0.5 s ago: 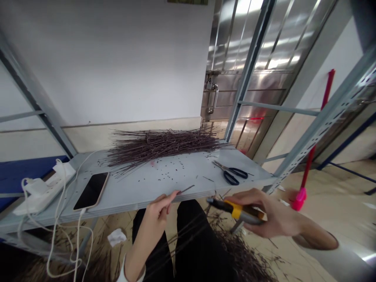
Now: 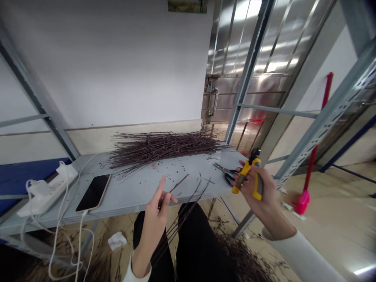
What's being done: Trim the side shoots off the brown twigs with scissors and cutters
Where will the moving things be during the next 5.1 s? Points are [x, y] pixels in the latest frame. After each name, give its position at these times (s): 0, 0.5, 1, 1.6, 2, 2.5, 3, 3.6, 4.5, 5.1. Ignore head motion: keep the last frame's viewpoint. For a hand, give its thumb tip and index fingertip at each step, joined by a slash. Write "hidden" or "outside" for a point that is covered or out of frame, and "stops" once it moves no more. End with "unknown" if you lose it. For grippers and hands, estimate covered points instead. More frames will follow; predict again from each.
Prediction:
yellow-handled cutters: [249, 169] [216, 165] [203, 167] [203, 170] stops
dark-handled scissors: [227, 173] [227, 173] [227, 173] [227, 173] [227, 173] [227, 173] [227, 173] [230, 174] [238, 193] [232, 201]
branching brown twig: [163, 206] [158, 198] [151, 197] [153, 196] [155, 196] [171, 205] [176, 208] [180, 210] [180, 199] [182, 204]
left hand: [169, 193]/[164, 177] [166, 184]/[169, 188] [160, 183]/[164, 187] [164, 183]/[166, 187] [166, 184]/[167, 188] [181, 203]/[182, 197] [187, 202]/[186, 199] [187, 206]/[189, 198] [189, 190]/[191, 186] [194, 199]/[198, 196]
right hand: [250, 165]/[241, 164] [211, 167]/[212, 167] [202, 169]/[203, 165] [205, 165]/[203, 166] [207, 188]/[198, 195] [197, 192]/[194, 200] [205, 188]/[199, 187] [233, 181]/[232, 174] [228, 196]/[229, 195] [228, 210]/[216, 205]

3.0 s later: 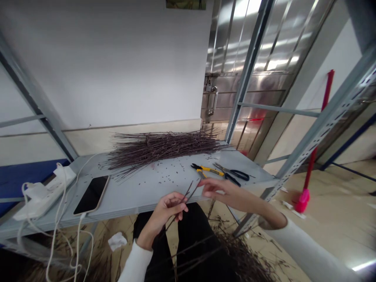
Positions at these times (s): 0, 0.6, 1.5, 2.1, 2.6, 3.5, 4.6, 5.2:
dark-handled scissors: [230, 174] [230, 174] [241, 194] [235, 205] [233, 204] [229, 197] [223, 193] [216, 189]
branching brown twig: [176, 211] [180, 213] [180, 202] [182, 207] [182, 209] [185, 208] [182, 210] [179, 208]
left hand: [187, 204]/[186, 201] [187, 209]/[189, 200] [189, 192]/[191, 187] [194, 201]/[199, 199] [196, 204]/[202, 202] [196, 199]/[200, 198] [186, 204]/[196, 191] [185, 200]/[193, 191]
right hand: [205, 190]/[200, 189] [233, 181]/[233, 174] [229, 198]/[230, 197] [229, 214]/[217, 208] [217, 206]/[225, 203] [213, 201]/[218, 190] [209, 194]/[223, 188] [203, 192]/[215, 186]

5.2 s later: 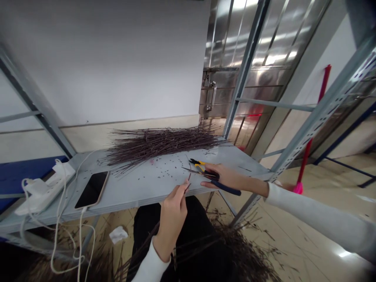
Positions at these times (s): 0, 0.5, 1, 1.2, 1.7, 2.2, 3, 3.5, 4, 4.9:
yellow-handled cutters: [199, 165] [199, 165] [199, 165] [199, 165] [200, 163] [202, 166] [204, 171] [202, 175] [202, 176] [197, 171]
dark-handled scissors: [212, 179] [226, 174] [222, 162] [219, 163] [226, 165] stops
branching brown twig: [177, 200] [172, 190] [170, 193] [170, 192] [172, 196] [171, 196] [172, 191] [171, 192] [173, 194] [175, 196]
left hand: [183, 192]/[191, 184] [176, 182]/[181, 180] [175, 184]/[176, 179] [177, 183]/[178, 179] [178, 189]/[179, 180] [176, 187]/[176, 181] [177, 181]/[177, 178] [176, 183]/[177, 179] [179, 185]/[182, 182] [182, 184]/[183, 183]
right hand: [200, 184]/[211, 178] [219, 182]/[223, 173] [219, 162]/[221, 158] [218, 163]/[219, 158] [199, 178]/[203, 167] [204, 175]/[203, 164] [205, 187]/[194, 175] [204, 189]/[193, 177] [203, 189]/[193, 177] [198, 173]/[195, 166]

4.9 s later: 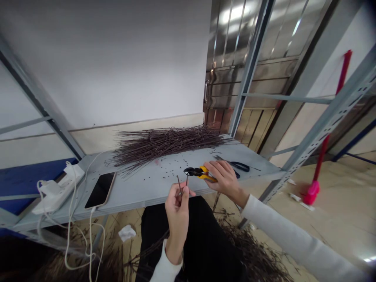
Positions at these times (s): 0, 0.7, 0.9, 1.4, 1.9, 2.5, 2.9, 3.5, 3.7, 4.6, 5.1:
yellow-handled cutters: [203, 172] [207, 189] [223, 178] [231, 162] [192, 167] stops
branching brown twig: [181, 197] [176, 198] [175, 196] [175, 195] [167, 185] [168, 180] [169, 209] [152, 202] [154, 205] [181, 205] [175, 201]
left hand: [187, 186]/[188, 184] [185, 187]/[187, 188] [182, 187]/[183, 187] [183, 185]/[185, 185] [176, 176]/[177, 177] [177, 171]/[177, 171] [175, 170]/[174, 170] [169, 166]/[163, 144] [170, 181]/[171, 158] [190, 187]/[187, 182] [183, 189]/[181, 182]
right hand: [204, 174]/[200, 166] [209, 200]/[205, 196] [222, 188]/[213, 184] [222, 161]/[221, 159] [190, 175]/[190, 167] [211, 241]/[202, 219] [177, 239]/[174, 237] [175, 195]/[171, 201] [176, 192]/[172, 199] [190, 198]/[185, 201] [236, 171]/[233, 168]

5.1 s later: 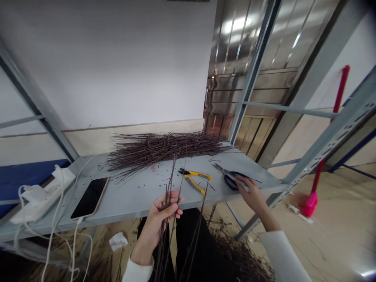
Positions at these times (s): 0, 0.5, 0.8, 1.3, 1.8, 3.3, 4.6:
dark-handled scissors: [231, 176] [228, 177] [240, 177] [207, 217] hidden [209, 223] hidden
branching brown twig: [170, 218] [165, 223] [162, 224] [163, 225] [163, 228] [169, 233] [159, 229]
left hand: [179, 204]/[177, 194] [175, 210]/[175, 201] [173, 209]/[173, 199] [174, 208]/[175, 201] [178, 211]/[178, 204] [183, 208]/[183, 210] [169, 210]/[173, 210]
right hand: [235, 182]/[233, 178] [231, 180]/[236, 177] [242, 179]/[245, 175] [208, 220]/[212, 212] unknown

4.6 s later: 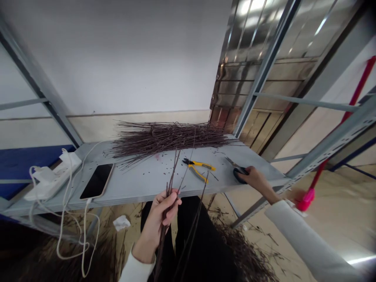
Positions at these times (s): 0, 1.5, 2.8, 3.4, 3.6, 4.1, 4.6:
yellow-handled cutters: [196, 166] [224, 174] [200, 194] [202, 205] [203, 213] [206, 207] [213, 199]
branching brown twig: [167, 211] [164, 211] [173, 219] [171, 214] [171, 214] [175, 219] [174, 216]
left hand: [177, 194]/[180, 195] [176, 191]/[174, 195] [186, 195]/[182, 202] [186, 195]/[179, 201] [189, 198]/[178, 203] [190, 201]/[183, 210] [192, 204]/[186, 204]

